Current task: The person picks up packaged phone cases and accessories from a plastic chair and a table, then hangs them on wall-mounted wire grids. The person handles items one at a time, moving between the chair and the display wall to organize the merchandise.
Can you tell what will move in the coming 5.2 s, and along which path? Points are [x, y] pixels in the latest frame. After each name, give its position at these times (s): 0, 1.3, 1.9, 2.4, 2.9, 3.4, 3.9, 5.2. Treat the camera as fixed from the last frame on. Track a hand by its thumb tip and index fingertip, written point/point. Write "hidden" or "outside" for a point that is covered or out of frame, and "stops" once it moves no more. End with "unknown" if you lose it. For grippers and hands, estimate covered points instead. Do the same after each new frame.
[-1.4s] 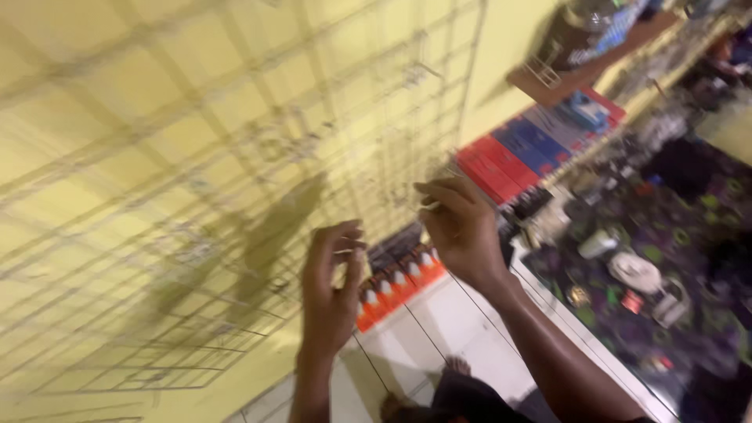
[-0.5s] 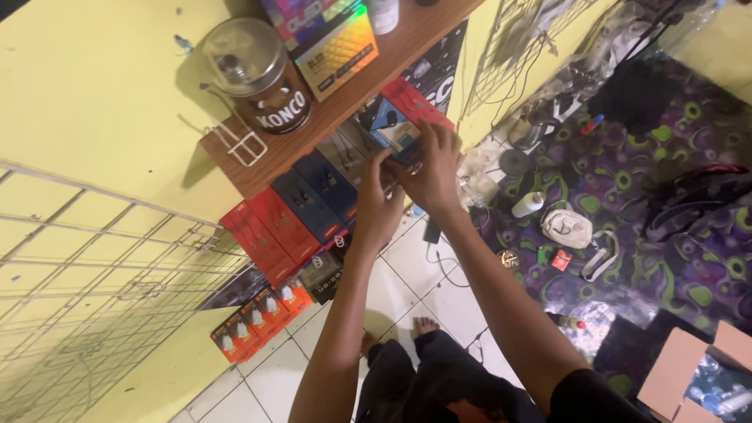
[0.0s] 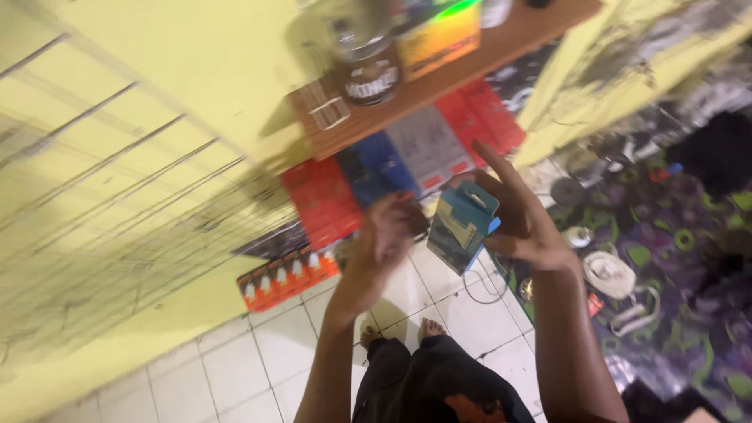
blue earphone box: [461, 227] outside outside hidden hidden hidden hidden hidden
left hand: [410, 236]/[402, 193] outside outside unknown
right hand: [485, 246]/[478, 150] outside outside unknown

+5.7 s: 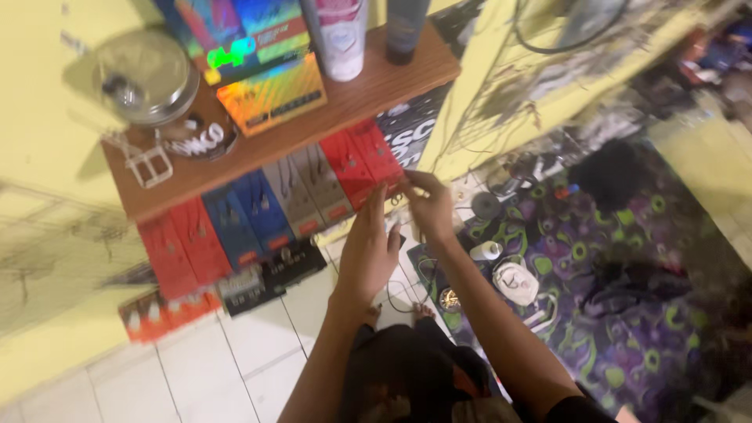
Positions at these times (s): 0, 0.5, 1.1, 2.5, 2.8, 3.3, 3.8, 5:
red cable box: [376, 150] [363, 151] [418, 258] outside outside hidden hidden hidden
left hand: [399, 225]/[382, 182] [400, 224]/[381, 188] [405, 300]/[369, 263] outside outside unknown
right hand: [401, 183]/[404, 174] [402, 174]/[395, 169] [438, 252]/[430, 207] outside outside unknown

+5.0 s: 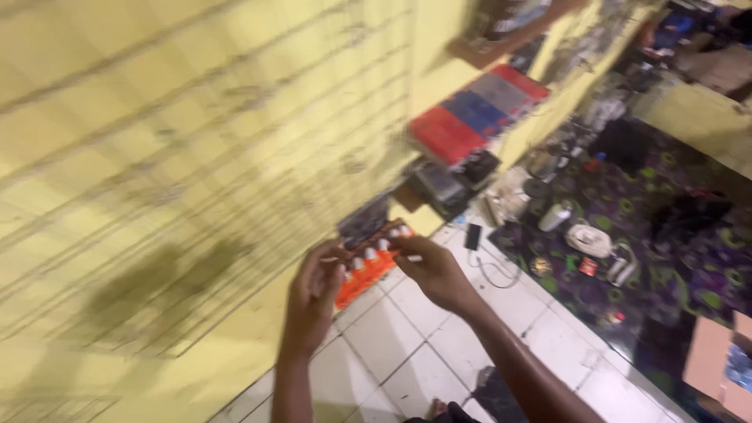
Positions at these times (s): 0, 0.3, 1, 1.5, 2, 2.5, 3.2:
red cable box: [522, 83] [522, 83] [522, 83] [546, 47] [600, 80] [542, 166] [457, 325]
left hand: [343, 265]/[341, 238] [496, 213]/[491, 192] [581, 100]/[557, 82] [571, 86]/[544, 74] [561, 93]/[557, 89] [582, 165]/[550, 159] [512, 332]/[475, 334]
right hand: [395, 257]/[389, 238] [531, 222]/[523, 208] [577, 104]/[572, 105] [577, 57]/[575, 57] [632, 35]/[631, 30] [568, 131]/[552, 129] [488, 311]/[455, 315]

